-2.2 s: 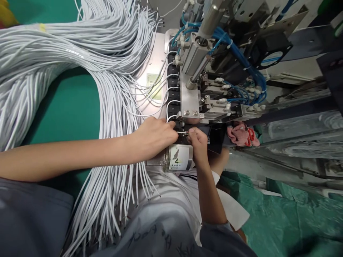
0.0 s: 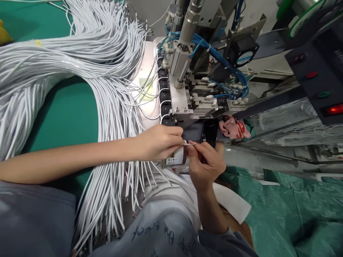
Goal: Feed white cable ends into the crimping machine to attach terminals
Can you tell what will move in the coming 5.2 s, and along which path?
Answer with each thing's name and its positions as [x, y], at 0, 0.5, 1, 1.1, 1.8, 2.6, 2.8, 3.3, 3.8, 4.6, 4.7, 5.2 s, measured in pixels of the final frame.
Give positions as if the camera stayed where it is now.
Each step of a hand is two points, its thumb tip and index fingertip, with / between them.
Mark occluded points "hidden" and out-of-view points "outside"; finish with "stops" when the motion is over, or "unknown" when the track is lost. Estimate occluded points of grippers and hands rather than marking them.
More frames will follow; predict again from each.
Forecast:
white cable: [186, 144] [184, 137] [180, 131] [180, 130] [180, 129] [180, 129] [177, 129] [168, 115] [164, 115] stops
white cable: hidden hidden hidden hidden hidden hidden hidden hidden [185, 153] [185, 142] stops
left hand: [183, 144]/[180, 148] [181, 139]/[180, 142] [168, 131]/[176, 130] [169, 132]/[177, 129] [168, 132]/[176, 128] [168, 132]/[176, 128] [163, 133]/[163, 134] [156, 119]/[159, 123] [188, 160]/[189, 160] [182, 142]/[179, 147] [182, 142]/[178, 146] [177, 139]/[174, 146]
right hand: [189, 145]/[186, 144] [189, 134]/[184, 139] [184, 125]/[184, 133] [183, 125]/[184, 133] [183, 126]/[184, 133] [183, 125]/[183, 133] [182, 124]/[183, 133] [176, 159]/[175, 160] [185, 158]/[185, 156] [192, 144]/[189, 143] [191, 144]/[190, 142] [185, 145]/[184, 146]

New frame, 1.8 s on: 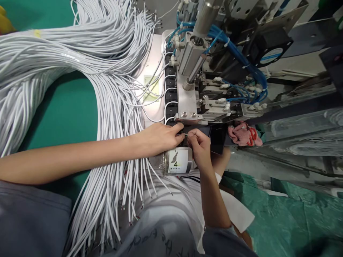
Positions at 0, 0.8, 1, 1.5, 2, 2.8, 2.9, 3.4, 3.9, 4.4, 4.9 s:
white cable: [185, 135] [185, 135] [181, 135] [173, 119] [168, 119] stops
white cable: hidden hidden hidden hidden [189, 165] [190, 153] [190, 152] [188, 153] [188, 154] [190, 154] [191, 152]
left hand: [171, 137]/[180, 133] [171, 138]/[180, 133] [166, 138]/[166, 139] [158, 123]/[162, 126] [193, 175]/[193, 173] [186, 152]/[183, 158] [187, 152]/[182, 157] [181, 148]/[177, 156] [186, 154]/[182, 159] [188, 157]/[183, 162] [186, 153]/[183, 161]
right hand: [189, 132]/[189, 140] [189, 130]/[188, 140] [188, 130]/[187, 139] [178, 169]/[178, 169] [189, 170]/[189, 168] [198, 156]/[195, 154] [198, 156]/[196, 154] [190, 155]/[189, 157] [192, 151]/[187, 149] [190, 154]/[187, 152] [191, 151]/[186, 150]

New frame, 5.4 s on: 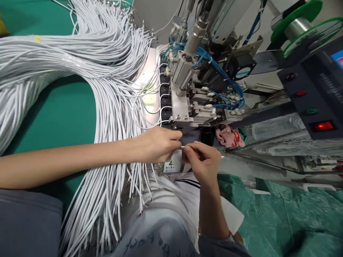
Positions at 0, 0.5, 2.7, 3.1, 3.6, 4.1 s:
white cable: [183, 147] [179, 135] [163, 121] stops
white cable: hidden hidden hidden [189, 161] [187, 153] [184, 154]
left hand: [177, 145]/[174, 150] [167, 137]/[167, 140] [185, 193]/[179, 191] [187, 161]/[184, 165] [182, 152]/[182, 157] [180, 154]/[178, 159]
right hand: [186, 146]/[184, 153] [189, 136]/[184, 142] unknown

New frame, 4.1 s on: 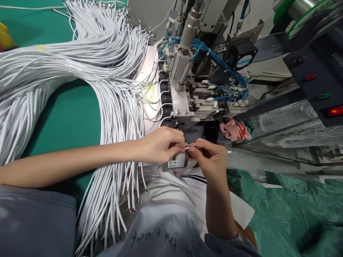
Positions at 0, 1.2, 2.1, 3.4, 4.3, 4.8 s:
white cable: [186, 148] [181, 132] [176, 131] [165, 118] stops
white cable: hidden hidden hidden [190, 150] [187, 144] [185, 141]
left hand: [182, 149]/[181, 154] [172, 134]/[174, 135] [162, 135]/[160, 139] [187, 150]/[187, 155] [183, 143]/[181, 149] [181, 140]/[174, 146]
right hand: [188, 147]/[185, 148] [186, 128]/[186, 137] [184, 126]/[185, 135] [193, 149]/[189, 149] [190, 144]/[186, 146] [188, 141]/[186, 149]

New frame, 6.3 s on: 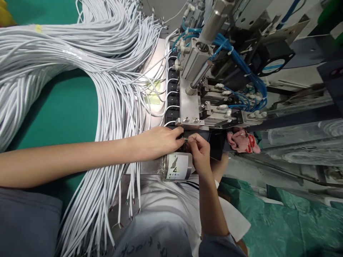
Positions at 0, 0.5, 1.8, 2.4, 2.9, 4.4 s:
white cable: [185, 139] [181, 140] [169, 122] stops
white cable: hidden hidden [149, 147] [194, 165] [197, 162] [188, 149]
left hand: [172, 141]/[179, 139] [167, 144]/[168, 146] unknown
right hand: [189, 137]/[189, 145] [188, 135]/[188, 144] [141, 160]/[141, 164] [195, 164]/[198, 164] [200, 160]/[208, 153] [194, 150]/[188, 150]

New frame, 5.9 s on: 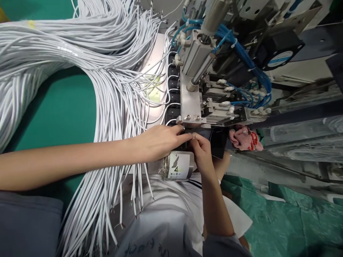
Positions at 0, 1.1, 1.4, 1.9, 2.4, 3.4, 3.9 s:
white cable: [192, 137] [182, 138] [181, 138] [178, 138] [170, 120] stops
white cable: hidden hidden hidden hidden [161, 197] [195, 162] [192, 155]
left hand: [170, 139]/[186, 136] [163, 143]/[163, 146] [155, 141]/[156, 146] [155, 144]/[155, 151] [182, 169]/[177, 171] [188, 160]/[194, 168] [185, 155]/[183, 160]
right hand: [191, 134]/[194, 147] [190, 133]/[190, 144] [192, 134]/[188, 142] [196, 151]/[189, 143] [153, 186]/[152, 193] [197, 163]/[195, 164] [195, 157]/[193, 164]

